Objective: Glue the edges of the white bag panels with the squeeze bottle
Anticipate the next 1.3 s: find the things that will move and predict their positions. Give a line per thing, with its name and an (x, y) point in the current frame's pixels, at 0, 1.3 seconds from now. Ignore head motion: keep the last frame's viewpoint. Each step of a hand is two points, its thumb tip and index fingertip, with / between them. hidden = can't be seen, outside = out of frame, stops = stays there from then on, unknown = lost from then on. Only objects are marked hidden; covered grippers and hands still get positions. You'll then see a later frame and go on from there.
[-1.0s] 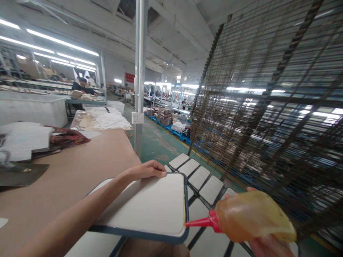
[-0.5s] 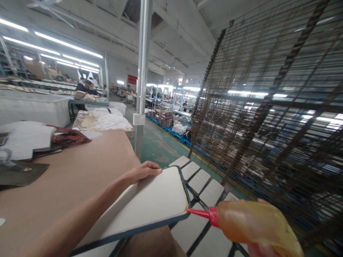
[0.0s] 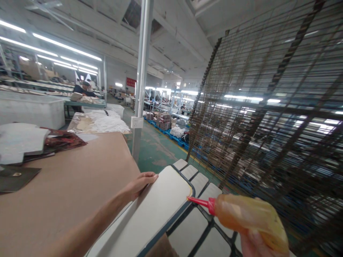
squeeze glue bottle with red nozzle: (247, 218) (223, 205)
left hand: (160, 177)/(157, 182) (153, 179)/(150, 184)
right hand: (244, 224)/(254, 204) (229, 208)/(234, 196)

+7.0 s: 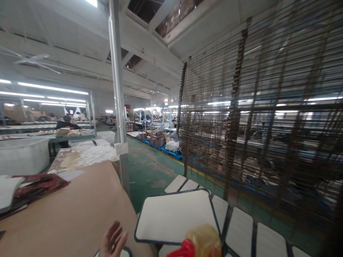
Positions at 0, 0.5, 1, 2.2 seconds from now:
squeeze glue bottle with red nozzle: hidden hidden (255, 245) (271, 243)
white bag panel with dark trim: hidden (164, 226) (151, 240) (157, 253)
left hand: (132, 224)/(127, 213) (169, 206)/(170, 202) (161, 213)/(156, 213) (168, 219)/(174, 220)

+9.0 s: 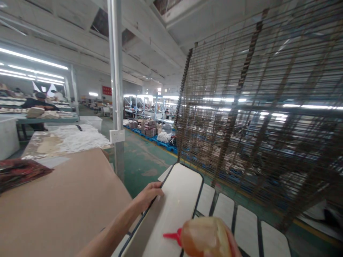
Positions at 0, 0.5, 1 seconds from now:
white bag panel with dark trim: (169, 214) (163, 210) (176, 214)
left hand: (165, 196)/(172, 190) (159, 194)/(167, 188) (171, 198)/(176, 193)

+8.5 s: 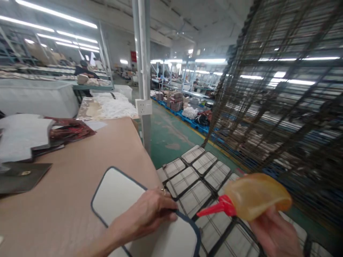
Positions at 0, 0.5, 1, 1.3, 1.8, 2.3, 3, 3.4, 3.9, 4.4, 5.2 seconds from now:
squeeze glue bottle with red nozzle: (253, 197) (291, 214) (321, 227) (317, 225) (297, 215) (233, 193) (173, 202) (172, 220) (171, 229) outside (239, 214)
white bag panel with dark trim: (140, 218) outside outside outside outside outside outside outside outside hidden outside
left hand: (176, 213)/(171, 222) outside outside outside/(229, 254) (203, 214)/(190, 215) (130, 190)/(124, 195) outside outside outside outside (134, 221)/(134, 225)
right hand: (268, 198)/(256, 183) (324, 229)/(277, 177) outside/(301, 182) outside/(300, 184) (319, 229)/(281, 186) (251, 200)/(231, 167) (177, 202)/(178, 192) (173, 218)/(178, 210) (171, 232)/(177, 220) outside/(204, 253) (247, 228)/(243, 188)

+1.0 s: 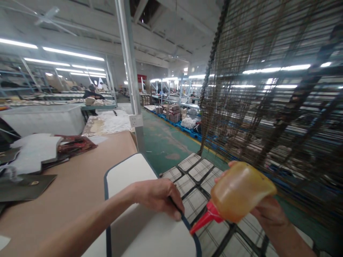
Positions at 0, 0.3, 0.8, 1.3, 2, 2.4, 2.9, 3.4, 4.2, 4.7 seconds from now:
squeeze glue bottle with red nozzle: (239, 193) (240, 193) (228, 188) (183, 175) (152, 195) (157, 217) (155, 227) outside (189, 190) (195, 201)
white bag panel with dark trim: (145, 223) (141, 231) (128, 224) (51, 231) outside outside outside outside (43, 248) outside
left hand: (188, 222)/(187, 225) (179, 213)/(177, 217) (162, 192)/(157, 197) (111, 176)/(109, 183) (75, 255)/outside outside outside outside (114, 200)/(116, 206) (121, 193)/(121, 201)
right hand: (253, 195)/(236, 165) (250, 198)/(236, 167) (233, 192)/(225, 170) (187, 175)/(186, 158) (153, 193)/(159, 188) (157, 214)/(164, 210) (154, 227)/(163, 219) (172, 247)/(176, 237) (186, 196)/(197, 173) (192, 207)/(201, 175)

